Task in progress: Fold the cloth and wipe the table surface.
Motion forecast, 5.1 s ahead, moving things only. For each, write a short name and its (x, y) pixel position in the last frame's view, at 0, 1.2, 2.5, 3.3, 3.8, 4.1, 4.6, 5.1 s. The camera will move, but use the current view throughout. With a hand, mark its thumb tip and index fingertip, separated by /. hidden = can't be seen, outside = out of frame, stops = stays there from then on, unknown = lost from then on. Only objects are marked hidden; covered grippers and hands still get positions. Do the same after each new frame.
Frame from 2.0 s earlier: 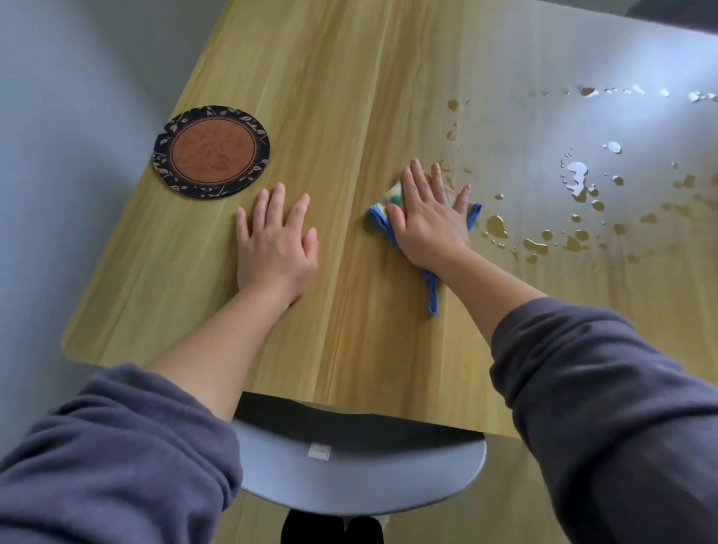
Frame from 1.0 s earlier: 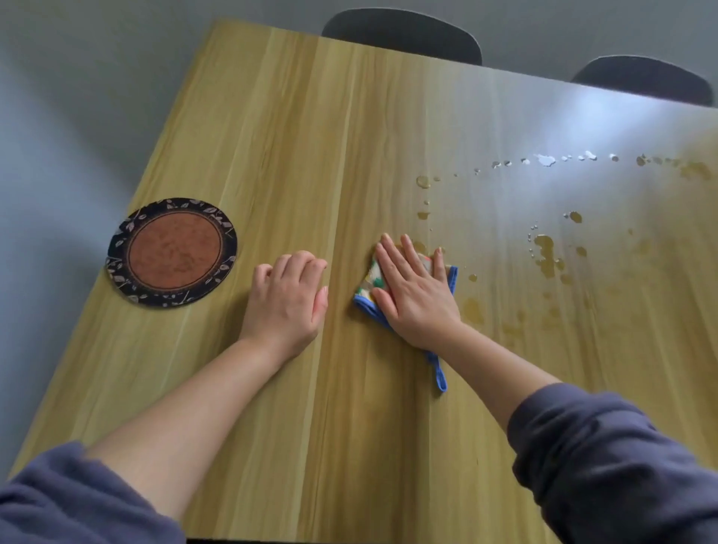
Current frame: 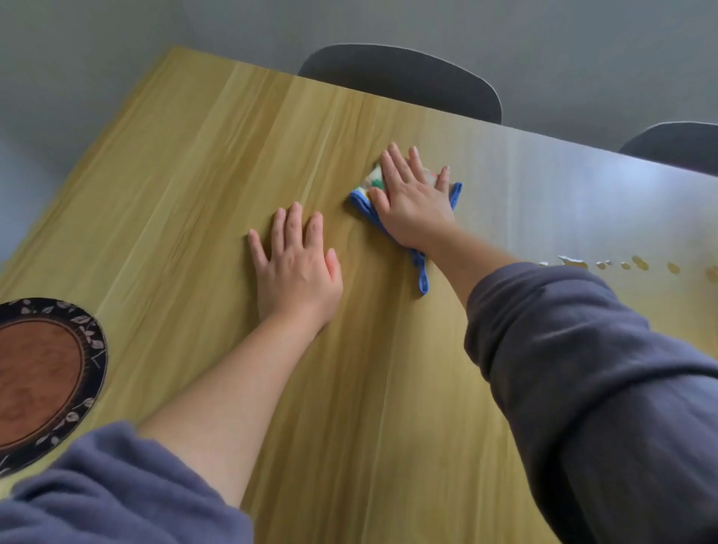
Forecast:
dotted cloth with blue trim: (404, 196) (447, 146) (466, 187) (420, 243) (445, 277) (464, 309) (391, 395) (497, 377)
left hand: (327, 249)/(313, 211) (329, 250)/(312, 216) (329, 251)/(312, 216) (325, 251)/(311, 213) (326, 249)/(312, 212) (324, 247)/(312, 212) (324, 246)/(313, 211) (324, 280)/(307, 234)
right hand: (373, 184)/(385, 151) (422, 131)/(439, 105) (446, 162)/(478, 144) (387, 230)/(414, 193) (415, 258)/(448, 222) (431, 293)/(456, 247) (349, 399)/(369, 332) (461, 360)/(489, 312)

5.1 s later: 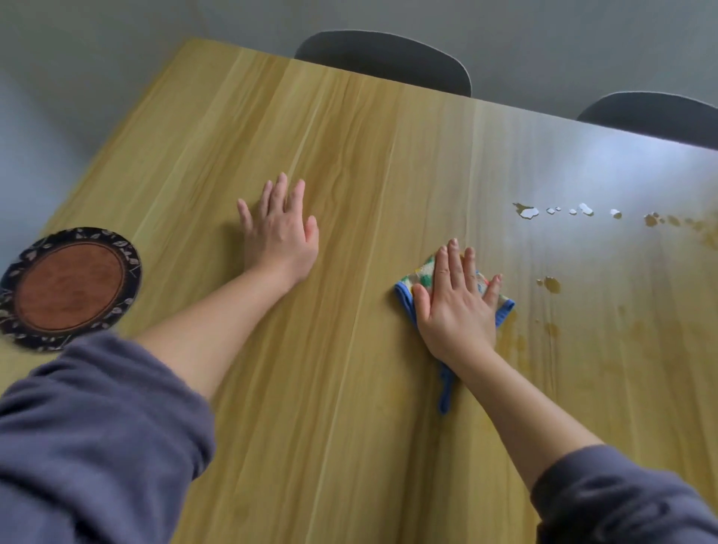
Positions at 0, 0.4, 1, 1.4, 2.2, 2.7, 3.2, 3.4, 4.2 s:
dotted cloth with blue trim: (452, 295) (451, 296) (396, 354) (346, 394) (338, 465) (277, 527) (327, 541) outside outside
left hand: (310, 216)/(297, 180) (239, 363)/(234, 320) (238, 364)/(235, 317) stops
right hand: (422, 280)/(448, 245) (421, 280)/(448, 246) (363, 339)/(392, 295) (315, 374)/(359, 331) (299, 453)/(340, 394) (227, 521)/(283, 457) (288, 511)/(351, 460) outside/(210, 485) outside/(386, 531)

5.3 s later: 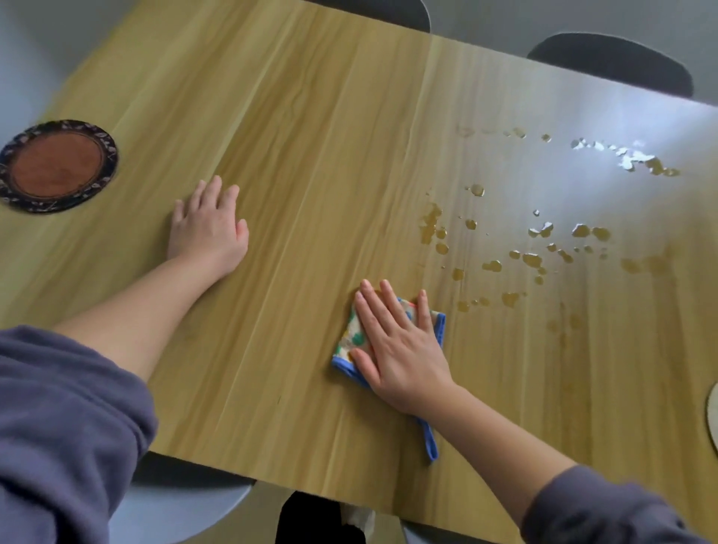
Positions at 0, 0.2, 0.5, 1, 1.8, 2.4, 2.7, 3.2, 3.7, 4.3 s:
dotted cloth with blue trim: (388, 341) (395, 296) (405, 238) (424, 158) (436, 71) (435, 63) (502, 76) (464, 81) (500, 88) (542, 113)
left hand: (240, 217)/(228, 182) (282, 202)/(275, 169) (328, 157)/(324, 127) (369, 110)/(367, 86) (369, 109)/(367, 83) (368, 110)/(366, 86) stops
right hand: (352, 346)/(360, 294) (361, 294)/(371, 250) (374, 234)/(383, 195) (397, 150)/(408, 120) (415, 58)/(426, 39) (416, 47)/(433, 28) (485, 55)/(507, 43) (448, 62)/(466, 46) (484, 65)/(507, 51) (520, 85)/(554, 78)

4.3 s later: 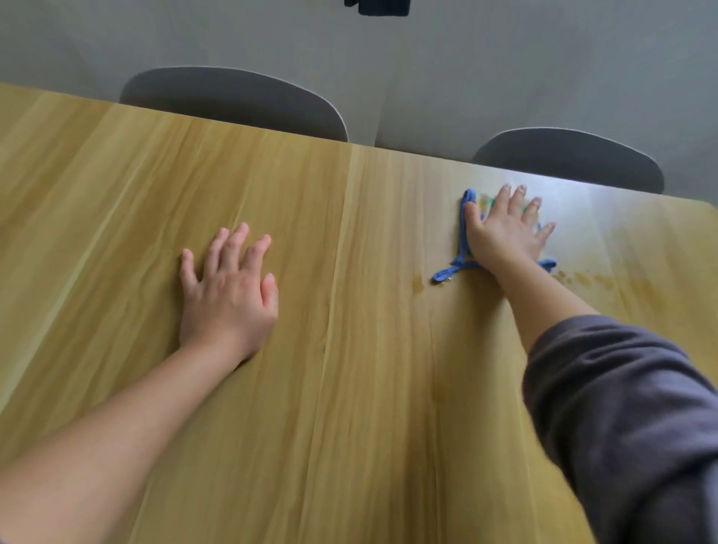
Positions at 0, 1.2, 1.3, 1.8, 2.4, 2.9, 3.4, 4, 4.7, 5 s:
dotted cloth with blue trim: (503, 232) (491, 308) (542, 330) (393, 361) (355, 382) (475, 400) (507, 443) (387, 505) (530, 521) outside
left hand: (265, 276)/(261, 238) (266, 275)/(262, 237) (265, 275)/(261, 238) (265, 274)/(263, 237) (265, 273)/(263, 236) (266, 273)/(263, 236) (267, 274)/(263, 237) (259, 335)/(249, 289) outside/(199, 503) outside/(196, 501)
right hand: (471, 203)/(510, 187) (454, 278)/(476, 247) (505, 292)/(535, 268) (346, 341)/(372, 291) (301, 361)/(335, 308) (429, 357)/(471, 322) (457, 404)/(491, 361) (329, 488)/(362, 416) (480, 490)/(507, 430) outside/(385, 494)

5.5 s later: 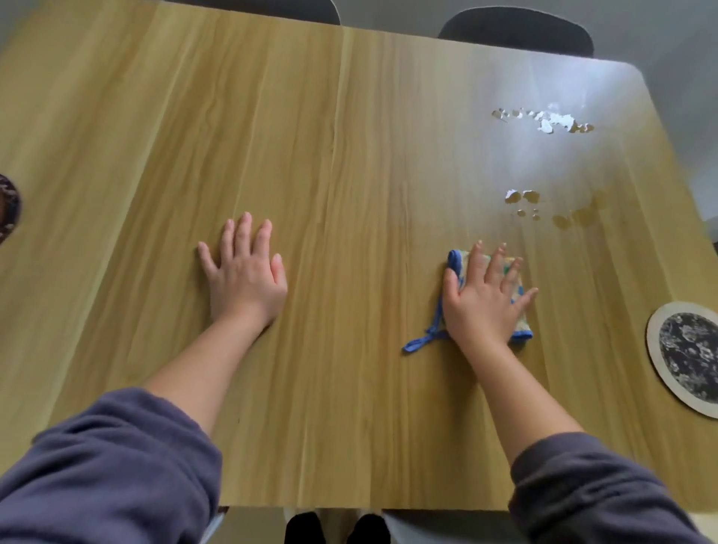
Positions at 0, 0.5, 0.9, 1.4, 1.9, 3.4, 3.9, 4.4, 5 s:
dotted cloth with blue trim: (487, 297) (404, 335) (408, 363) (488, 411) (310, 422) (520, 369) (497, 247) (468, 154) (433, 67)
left hand: (275, 256)/(263, 221) (272, 256)/(263, 222) (274, 257)/(263, 222) (275, 257)/(264, 222) (274, 258)/(264, 224) (355, 256)/(337, 221) (382, 193)/(369, 161) (391, 121)/(376, 94) (391, 120)/(377, 94)
right hand: (455, 270)/(486, 244) (364, 323)/(384, 278) (374, 333)/(410, 298) (456, 372)/(494, 345) (265, 418)/(295, 362) (476, 363)/(485, 314) (460, 236)/(475, 200) (439, 144)/(449, 116) (405, 60)/(407, 38)

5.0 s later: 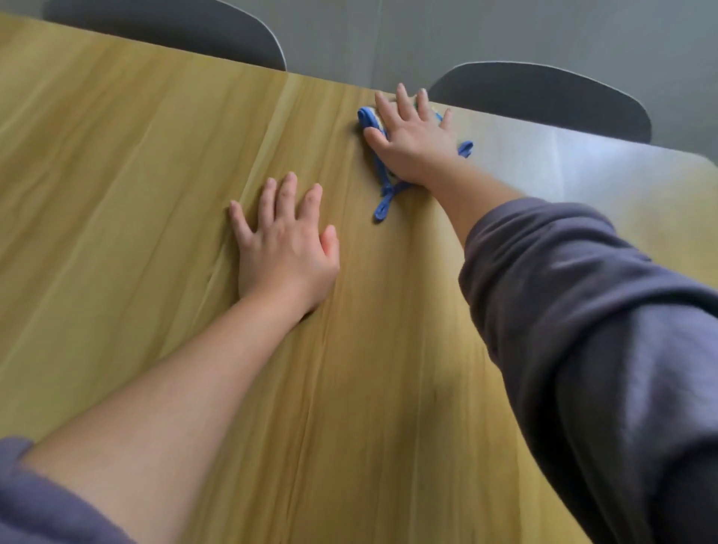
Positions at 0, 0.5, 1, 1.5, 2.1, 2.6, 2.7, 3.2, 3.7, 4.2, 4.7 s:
dotted cloth with blue trim: (413, 139) (425, 310) (415, 139) (560, 167) (495, 169) (604, 177) (602, 177) (673, 187) (639, 198) (461, 218) (668, 260)
left hand: (326, 224)/(312, 181) (323, 223)/(312, 180) (325, 221)/(327, 181) (325, 223)/(328, 182) (323, 224)/(327, 183) (323, 224)/(322, 185) (347, 219)/(331, 182) (393, 232)/(374, 195) (394, 231)/(376, 196) (383, 231)/(376, 195) (386, 231)/(377, 194)
right hand: (369, 129)/(378, 96) (372, 329)/(361, 267) (376, 126)/(386, 96) (522, 143)/(539, 118) (455, 151)/(456, 119) (569, 151)/(588, 128) (568, 150)/(587, 127) (642, 161)/(659, 143) (613, 168)/(641, 155) (422, 210)/(426, 168) (626, 231)/(643, 198)

